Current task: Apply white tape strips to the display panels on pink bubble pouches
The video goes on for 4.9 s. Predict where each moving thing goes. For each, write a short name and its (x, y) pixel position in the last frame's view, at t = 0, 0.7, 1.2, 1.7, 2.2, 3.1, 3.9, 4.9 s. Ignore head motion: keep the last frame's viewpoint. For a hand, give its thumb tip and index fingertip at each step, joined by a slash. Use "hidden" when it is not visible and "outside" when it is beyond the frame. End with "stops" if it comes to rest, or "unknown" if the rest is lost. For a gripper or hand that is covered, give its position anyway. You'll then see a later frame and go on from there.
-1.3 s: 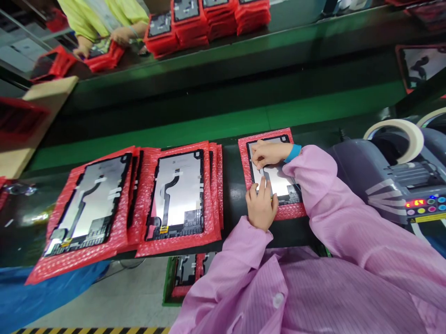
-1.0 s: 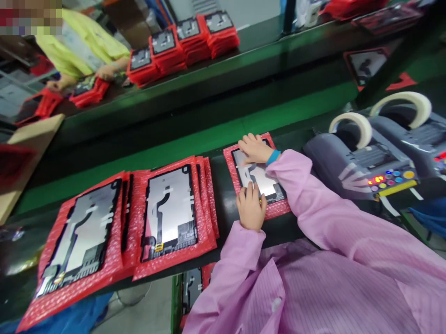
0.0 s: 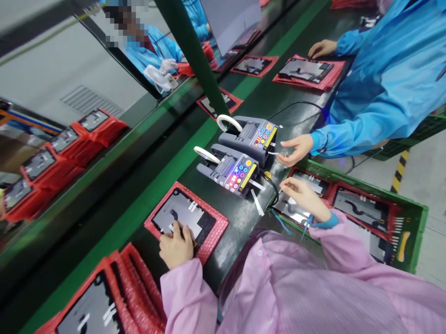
white tape strip: hidden hidden hidden (275, 145) (279, 190) hidden hidden (242, 184)
left hand: (185, 226)/(174, 222) (185, 227)/(174, 223) (185, 226)/(174, 223) (185, 226)/(174, 223) (185, 232)/(178, 224) (257, 213)/(253, 199) (257, 212)/(249, 200) (183, 231)/(184, 222)
right hand: (280, 187)/(280, 189) (287, 173)/(287, 174) (275, 148)/(278, 143) (276, 142)/(277, 143) (274, 191)/(285, 189) (257, 198)/(257, 194) (254, 200)/(256, 195) (224, 178)/(229, 174)

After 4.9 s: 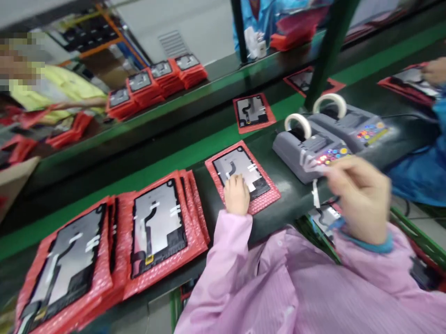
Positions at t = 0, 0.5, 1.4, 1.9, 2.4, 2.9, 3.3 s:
display panel on pink bubble pouch: (241, 177) (241, 177) (241, 177) (240, 177) (161, 208) (155, 227) (155, 227)
display panel on pink bubble pouch: (253, 111) (253, 111) (253, 111) (253, 111) (253, 111) (225, 131) (221, 129)
white tape strip: (317, 169) (232, 163) (233, 164) (233, 164) hidden hidden hidden
left hand: (246, 182)/(246, 176) (240, 176)/(239, 168) (235, 177)/(235, 173) (223, 188)/(224, 188) (132, 229)/(124, 221) (171, 239)/(165, 227) (231, 210)/(231, 199)
right hand: (303, 155)/(305, 155) (232, 161)/(235, 165) (242, 158)/(249, 153) (253, 171)/(256, 173) (200, 206)/(203, 200) (224, 125)/(230, 128) (216, 124)/(219, 125)

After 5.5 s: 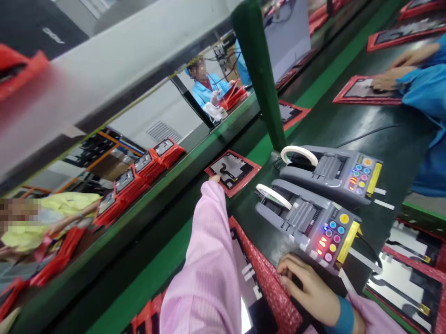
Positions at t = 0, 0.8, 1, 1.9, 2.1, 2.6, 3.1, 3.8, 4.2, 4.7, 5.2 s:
display panel on pink bubble pouch: (232, 171) (243, 279) (240, 282) stops
white tape strip: hidden hidden (392, 314) (227, 307) (221, 304) (225, 303) (226, 299) hidden hidden hidden hidden
white tape strip: hidden hidden hidden hidden hidden hidden hidden hidden hidden (402, 212) (416, 320)
left hand: (230, 159)/(228, 159) (212, 316)/(210, 301) outside/(209, 314) (248, 327)/(236, 306) (248, 328)/(237, 305) (251, 328)/(239, 301) (250, 326)/(239, 303) (243, 300)/(231, 282) stops
right hand: (280, 275)/(279, 281) (290, 311)/(282, 289) (380, 299)/(376, 278) (221, 297)/(221, 295) (216, 301)/(218, 297) (221, 294)/(220, 296) (224, 291)/(219, 288) outside outside (403, 189)/(393, 202) (418, 318)/(416, 324)

